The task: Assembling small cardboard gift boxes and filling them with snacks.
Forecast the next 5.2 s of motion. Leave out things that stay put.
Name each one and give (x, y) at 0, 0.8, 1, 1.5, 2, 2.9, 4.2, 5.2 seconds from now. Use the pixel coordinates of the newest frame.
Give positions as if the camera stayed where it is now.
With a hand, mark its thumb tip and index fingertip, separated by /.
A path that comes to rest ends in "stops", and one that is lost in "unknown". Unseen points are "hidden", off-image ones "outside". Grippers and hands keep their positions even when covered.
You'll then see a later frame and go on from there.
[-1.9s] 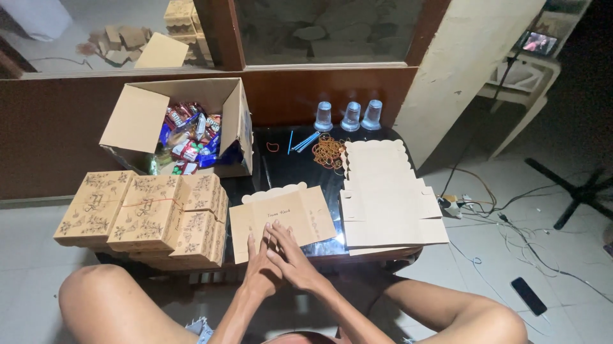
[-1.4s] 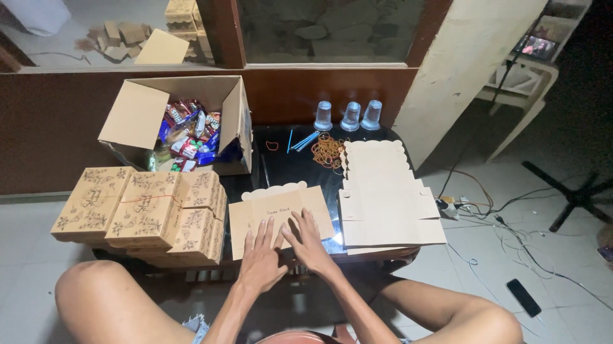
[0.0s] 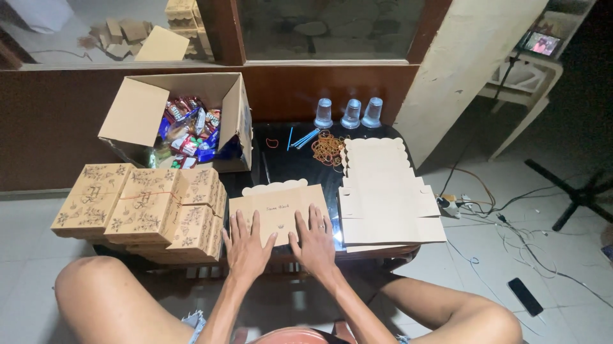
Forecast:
left hand: (275, 232)/(256, 213) (271, 233)/(264, 215) (264, 231)/(258, 214) (266, 232)/(256, 214) (274, 233)/(256, 214) (272, 244)/(257, 214) stops

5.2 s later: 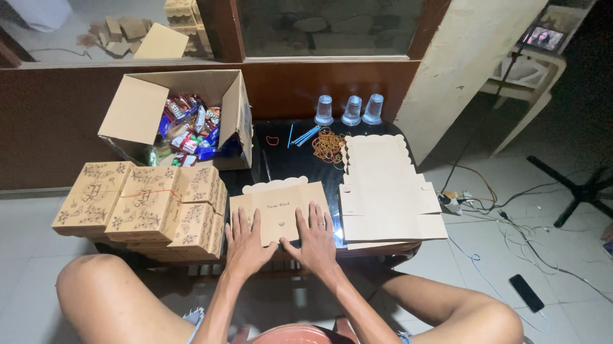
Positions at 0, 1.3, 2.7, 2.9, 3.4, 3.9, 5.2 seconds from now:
left hand: (275, 245)/(257, 212) (272, 243)/(258, 212) (287, 241)/(265, 213) (291, 249)/(265, 215) (285, 257)/(263, 210) stops
right hand: (280, 239)/(297, 209) (279, 239)/(297, 211) (292, 239)/(310, 198) (296, 243)/(307, 206) (288, 250)/(299, 205) (288, 251)/(303, 204) (286, 244)/(307, 197)

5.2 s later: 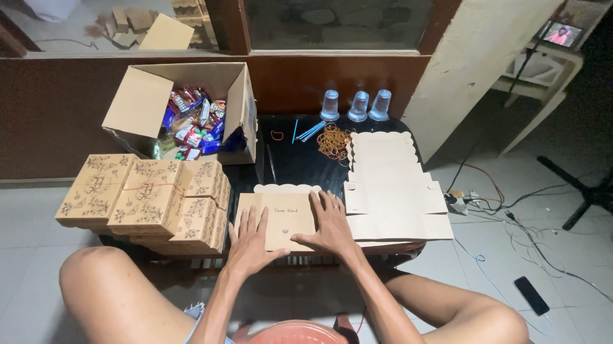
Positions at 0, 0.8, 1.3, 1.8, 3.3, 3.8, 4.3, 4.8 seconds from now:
kraft cardboard gift box blank with scalloped lid: (287, 219) (285, 219) (285, 213) (286, 210) (288, 224) (282, 235) stops
left hand: (288, 252)/(266, 209) (287, 252)/(265, 205) (278, 238)/(254, 191) (272, 238)/(268, 198) (308, 258)/(291, 222) (301, 250)/(283, 217) (300, 255)/(284, 222) (301, 255)/(286, 222)
right hand: (288, 240)/(311, 193) (302, 220)/(314, 190) (310, 210)/(320, 184) (316, 220)/(310, 200) (311, 212)/(313, 202) (310, 212)/(314, 199) (304, 224)/(315, 197) (305, 217)/(316, 192)

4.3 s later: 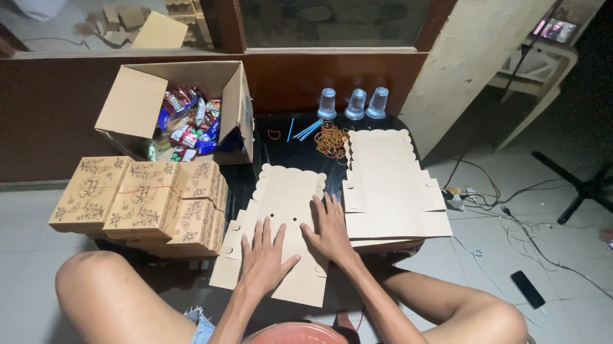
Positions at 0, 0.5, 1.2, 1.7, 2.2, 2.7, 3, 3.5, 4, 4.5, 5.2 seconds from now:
kraft cardboard gift box blank with scalloped lid: (281, 236) (280, 236) (283, 244) (285, 247) (286, 245) (283, 251) (283, 255) (283, 254) (282, 255) (283, 254) (293, 249)
left hand: (299, 255)/(283, 222) (301, 255)/(284, 222) (298, 253)/(285, 225) (297, 253)/(285, 226) (298, 253)/(284, 225) (300, 254)/(283, 228) (302, 252)/(281, 245) (296, 258)/(277, 269) (287, 261)/(278, 268) (283, 259)/(287, 252) (271, 247)/(275, 232)
right hand: (302, 224)/(313, 197) (304, 217)/(315, 192) (311, 212)/(331, 191) (318, 211)/(326, 193) (320, 213)/(314, 204) (313, 217)/(306, 210) (318, 230)/(299, 216) (327, 227)/(306, 225) (288, 233)/(287, 230) (262, 265)/(269, 234) (275, 245)/(281, 214)

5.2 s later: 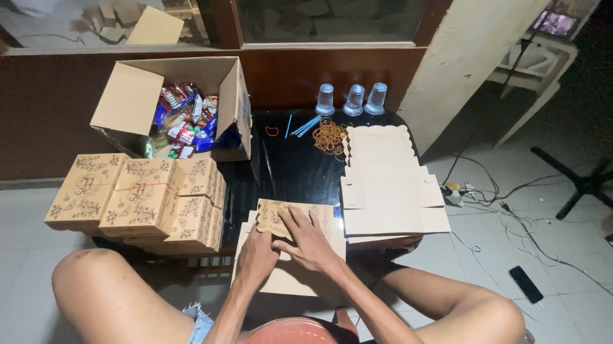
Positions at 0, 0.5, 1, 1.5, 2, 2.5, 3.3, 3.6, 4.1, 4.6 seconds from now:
left hand: (269, 244)/(273, 229) (265, 224)/(263, 207) (274, 230)/(276, 213) (277, 232)/(278, 213) (278, 233)/(279, 214) (279, 233)/(278, 213) (294, 239)/(287, 214) (290, 238)/(285, 213) (287, 235)/(272, 209) (287, 235)/(275, 210)
right hand: (273, 243)/(278, 211) (273, 244)/(276, 220) (274, 247)/(273, 221) (291, 237)/(297, 211) (302, 231)/(317, 214) (305, 232)/(325, 208) (299, 228)/(310, 205) (292, 241)/(288, 215) (295, 258)/(303, 209) (305, 272)/(297, 214)

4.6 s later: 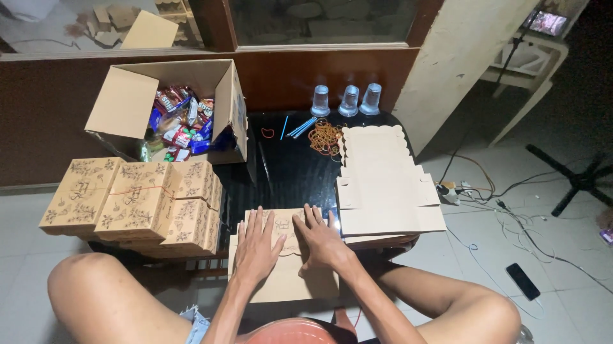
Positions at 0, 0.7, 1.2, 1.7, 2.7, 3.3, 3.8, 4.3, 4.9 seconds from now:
left hand: (285, 236)/(272, 211) (284, 235)/(270, 211) (285, 236)/(270, 211) (285, 235)/(270, 211) (293, 243)/(275, 213) (276, 241)/(279, 225) (282, 238)/(284, 224) (281, 234)/(284, 226) (275, 230)/(278, 224)
right hand: (303, 273)/(294, 215) (293, 259)/(293, 215) (296, 254)/(294, 217) (299, 253)/(293, 216) (302, 239)/(297, 214) (295, 241)/(289, 222) (297, 238)/(286, 229) (293, 231)/(285, 230) (312, 224)/(303, 219)

